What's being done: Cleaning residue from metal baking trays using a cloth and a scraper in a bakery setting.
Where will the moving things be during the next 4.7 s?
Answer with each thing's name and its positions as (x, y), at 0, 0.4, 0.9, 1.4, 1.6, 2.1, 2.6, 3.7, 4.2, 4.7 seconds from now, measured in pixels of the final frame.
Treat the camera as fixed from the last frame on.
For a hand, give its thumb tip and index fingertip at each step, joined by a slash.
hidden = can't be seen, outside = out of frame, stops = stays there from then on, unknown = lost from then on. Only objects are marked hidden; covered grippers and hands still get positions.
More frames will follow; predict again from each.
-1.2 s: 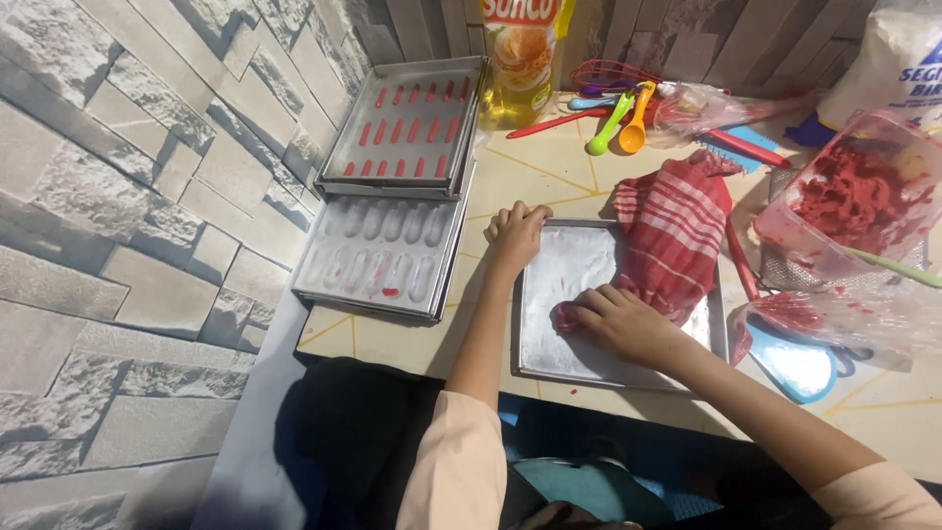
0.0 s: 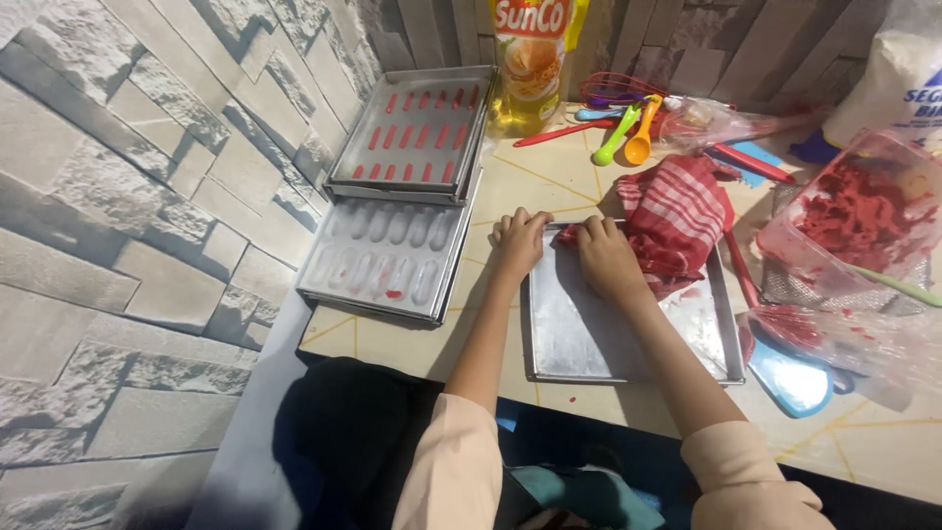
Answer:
red and white checked cloth: (671, 218) (658, 234) (650, 218) (690, 214) (687, 212) (687, 216) (670, 216) (654, 230) (663, 222) (652, 242)
right hand: (585, 243)/(582, 236) (566, 328)/(556, 310) (550, 273)/(552, 256) (602, 247)/(606, 229) (593, 243)/(599, 229) (598, 242)/(602, 228) (549, 248)/(549, 233) (555, 319)/(556, 306) (579, 278)/(577, 262) (554, 338)/(551, 326)

